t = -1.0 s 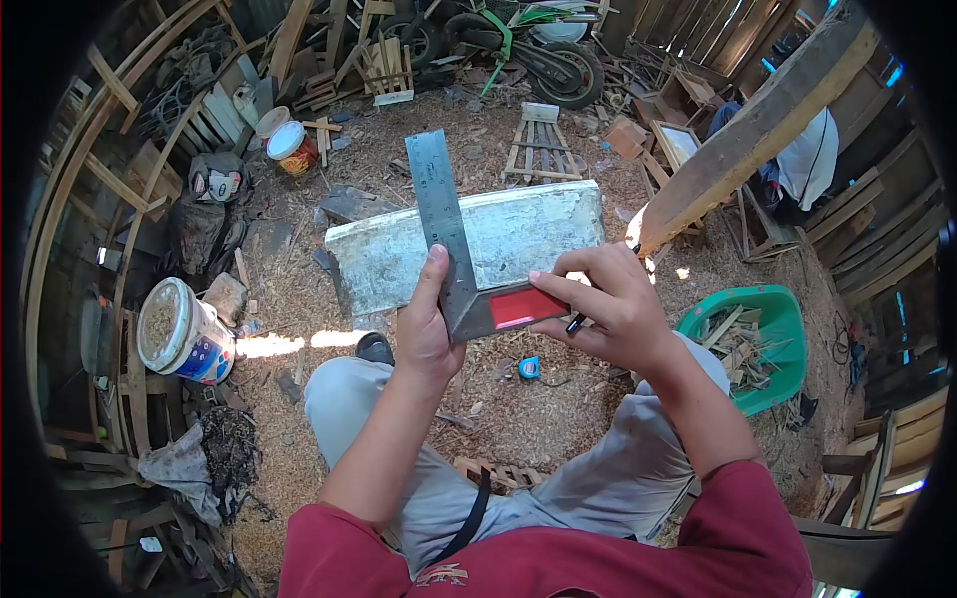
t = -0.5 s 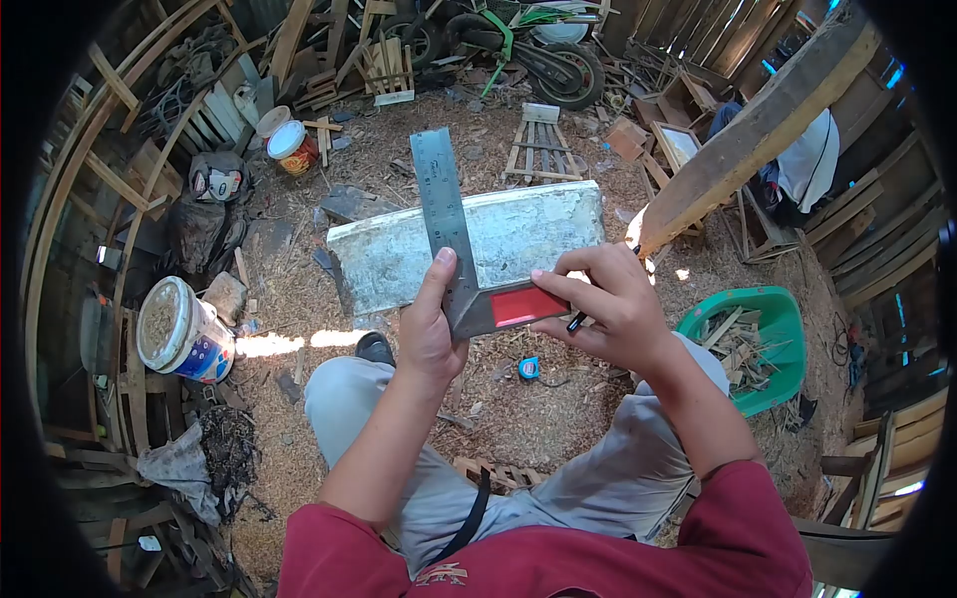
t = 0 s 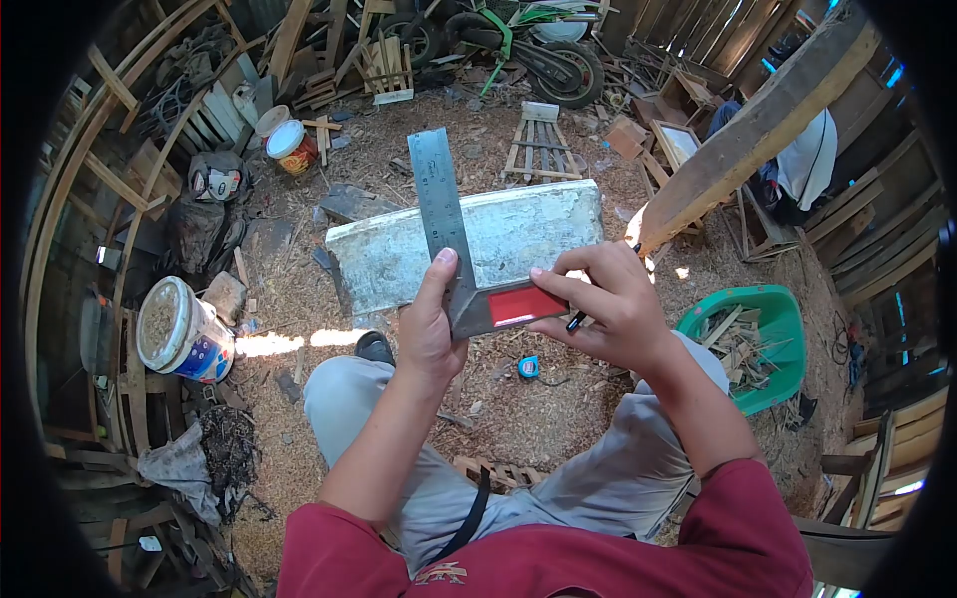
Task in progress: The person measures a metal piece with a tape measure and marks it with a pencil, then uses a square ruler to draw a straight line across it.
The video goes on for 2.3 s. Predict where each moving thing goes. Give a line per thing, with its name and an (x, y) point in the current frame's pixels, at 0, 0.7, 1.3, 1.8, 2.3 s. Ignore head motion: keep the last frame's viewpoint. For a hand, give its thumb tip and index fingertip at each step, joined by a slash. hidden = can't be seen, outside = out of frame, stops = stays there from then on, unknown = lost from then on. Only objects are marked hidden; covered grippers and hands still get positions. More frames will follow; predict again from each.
steel try square with red handle: (461, 275) (459, 276) (463, 281) (489, 291) (514, 302)
weathered whitish metal piece: (473, 244) (470, 245) (473, 251) (502, 271) (524, 284)
black marking pencil: (583, 314) (580, 313) (669, 307) (602, 272) (602, 278)
left hand: (443, 250)/(468, 242) (441, 250)/(464, 242) (450, 253)/(467, 249) (482, 269)/(499, 265) (507, 282)/(516, 273)
right hand: (543, 331)/(540, 278) (540, 332)/(538, 277) (647, 273)/(625, 220) (588, 272)/(580, 245) (573, 275)/(582, 262)

